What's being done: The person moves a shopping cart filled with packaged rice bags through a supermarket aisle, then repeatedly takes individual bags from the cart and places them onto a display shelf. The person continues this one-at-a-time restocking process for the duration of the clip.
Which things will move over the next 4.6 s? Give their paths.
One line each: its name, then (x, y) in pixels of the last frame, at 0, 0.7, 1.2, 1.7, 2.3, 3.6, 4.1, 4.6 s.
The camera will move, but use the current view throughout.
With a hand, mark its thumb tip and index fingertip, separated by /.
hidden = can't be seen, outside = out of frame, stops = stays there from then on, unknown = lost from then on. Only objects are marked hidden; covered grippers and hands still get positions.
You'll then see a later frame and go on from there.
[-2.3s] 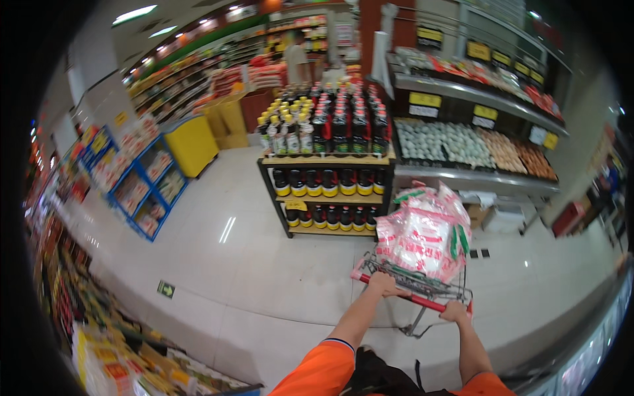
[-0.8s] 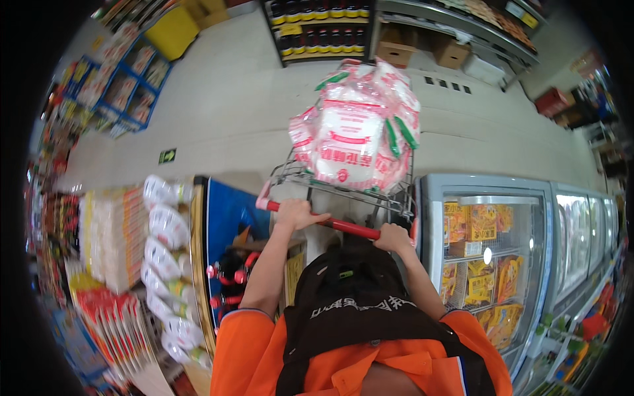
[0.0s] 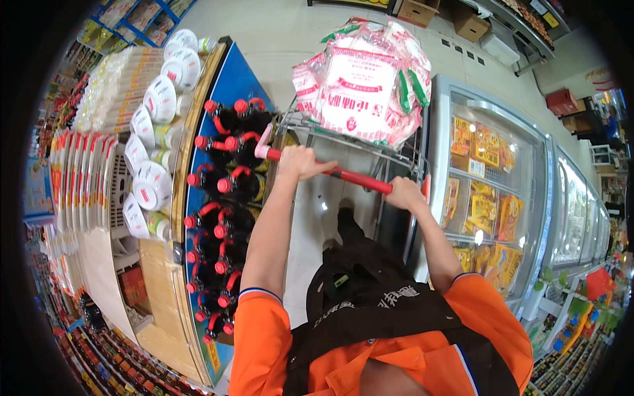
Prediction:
shopping cart with red handle: (352, 129) (355, 188) (358, 233) (355, 284) (335, 333) (306, 389) (298, 392) outside
left hand: (334, 166)/(307, 165) (343, 278)/(316, 270) (340, 340)/(317, 334) (335, 381)/(319, 375) outside outside outside outside
right hand: (387, 196)/(391, 192) (392, 282)/(398, 274) (386, 334)/(390, 326) (375, 374)/(379, 367) outside outside outside outside

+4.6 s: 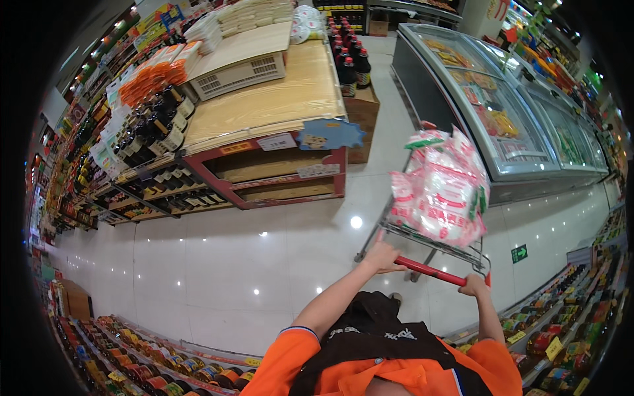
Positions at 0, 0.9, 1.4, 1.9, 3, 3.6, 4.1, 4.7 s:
shopping cart with red handle: (436, 218) (369, 113) stops
white and pink bag with green top edge: (448, 201) (455, 207) (462, 215) (433, 157) (270, 87) (284, 103) stops
left hand: (411, 269)/(397, 260) (270, 186)/(272, 180) (278, 156)/(283, 154) (287, 131)/(301, 128) (243, 101)/(254, 103) (275, 125)/(280, 129) (260, 123)/(262, 132) (263, 128)/(265, 136)
right hand: (460, 290)/(464, 284) (414, 240)/(441, 224) (447, 250)/(464, 241) (454, 140)/(450, 143) (291, 64)/(294, 75) (290, 82)/(296, 83) (295, 114)/(309, 114) (299, 109)/(310, 104)

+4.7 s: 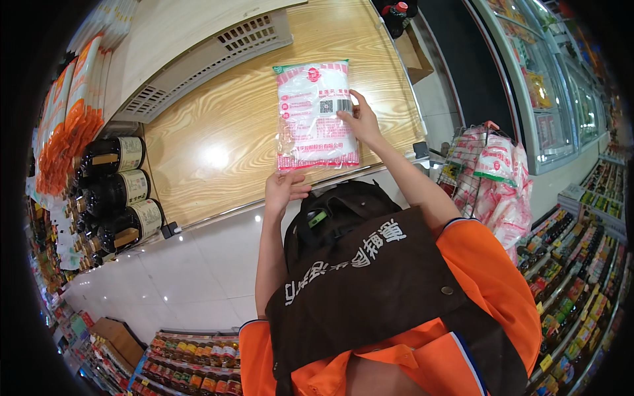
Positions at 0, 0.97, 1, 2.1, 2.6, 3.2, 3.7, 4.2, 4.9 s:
white and pink bag with green top edge: (316, 115) (316, 110) (313, 111) (316, 114) (315, 96) (324, 120) (322, 111) (178, 29) (174, 38)
left hand: (292, 168)/(296, 174) (254, 218)/(251, 211) (254, 224)/(251, 216) (279, 152)/(272, 143) (351, 102)/(347, 82) (310, 107)/(301, 110) (298, 110)/(285, 99) (147, 46)/(132, 42) (149, 58)/(141, 48)
right hand: (338, 112)/(351, 94) (320, 146)/(311, 139) (301, 155)/(292, 146) (354, 158)/(360, 140) (366, 93)/(342, 100) (339, 85)/(338, 85) (336, 87)/(336, 74) (183, 2)/outside (171, 26)/(182, 7)

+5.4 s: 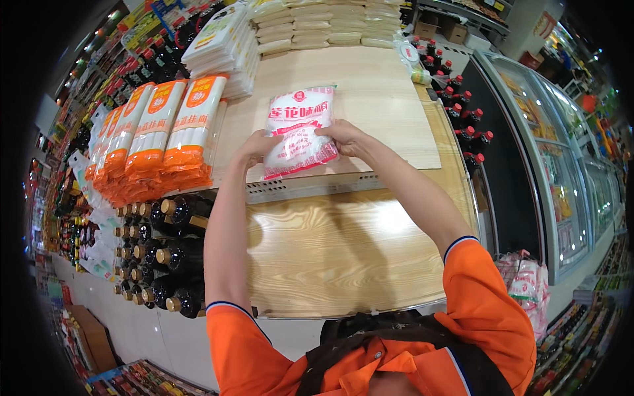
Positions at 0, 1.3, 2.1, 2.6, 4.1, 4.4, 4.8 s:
white and pink bag with green top edge: (299, 131) (285, 115) (249, 136) stops
orange and white noodle pack: (157, 123) (157, 123) (157, 123) (157, 123) (147, 132) (160, 118) (171, 133)
left hand: (283, 134)/(276, 134) (249, 118)/(255, 118) (237, 148)/(230, 132) (218, 115)/(213, 94) (196, 344)/(189, 338) (139, 315)/(132, 311) (118, 214)/(113, 198)
right hand: (316, 128)/(312, 123) (302, 103)/(302, 99) (267, 127)/(276, 110) (283, 124)/(297, 100) (166, 148)/(178, 124) (162, 126)/(181, 106) (190, 134)/(205, 106)

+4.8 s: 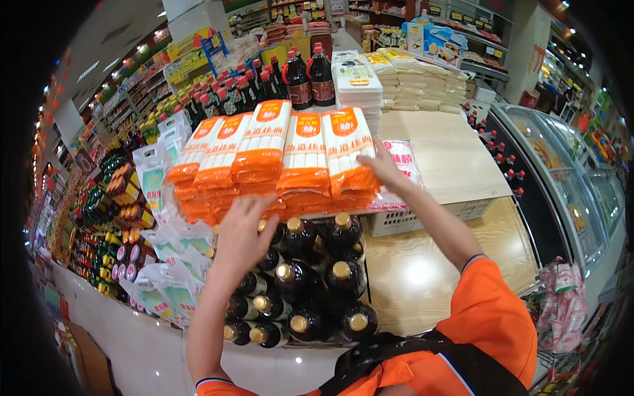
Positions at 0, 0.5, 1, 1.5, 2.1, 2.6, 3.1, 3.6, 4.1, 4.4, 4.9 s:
orange and white noodle pack: (350, 150) (347, 142) (347, 143) (349, 132) stops
orange and white noodle pack: (263, 139) (267, 132) (305, 140) (305, 133) stops
left hand: (277, 220)/(275, 198) (280, 162)/(258, 134) (329, 160)/(300, 140) (217, 187)/(224, 153) (362, 173)/(365, 147) (327, 175)/(313, 137) (316, 175)/(302, 137) (313, 173)/(300, 140) (331, 200)/(328, 159) (437, 334)/(439, 306) (460, 373)/(451, 374)
right hand: (362, 158)/(368, 138) (347, 156)/(359, 134) (346, 155)/(352, 135) (346, 157)/(352, 136) (372, 126)/(356, 130) (342, 137)/(352, 120) (361, 120)/(351, 122) (356, 129)/(355, 128) (394, 164)/(402, 150) (397, 171)/(403, 153) (484, 324)/(485, 314)

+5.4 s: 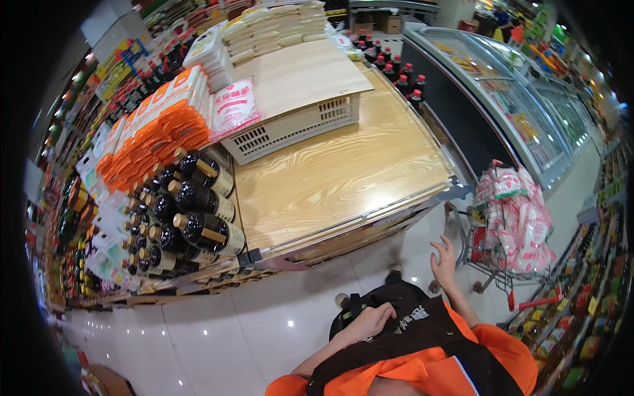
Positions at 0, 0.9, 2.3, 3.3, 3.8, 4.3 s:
white and pink bag with green top edge: (234, 107) (234, 107) (241, 108) (224, 69) stops
left hand: (392, 312)/(394, 311) (484, 264)/(486, 260) (238, 104)/(222, 104) (201, 63)/(196, 67) (193, 59)/(193, 62) (201, 61)/(185, 62)
right hand: (434, 256)/(433, 244) (482, 222)/(482, 212) (253, 78)/(258, 82) (232, 49)/(230, 49) (228, 64)/(228, 66) (230, 79)/(236, 69)

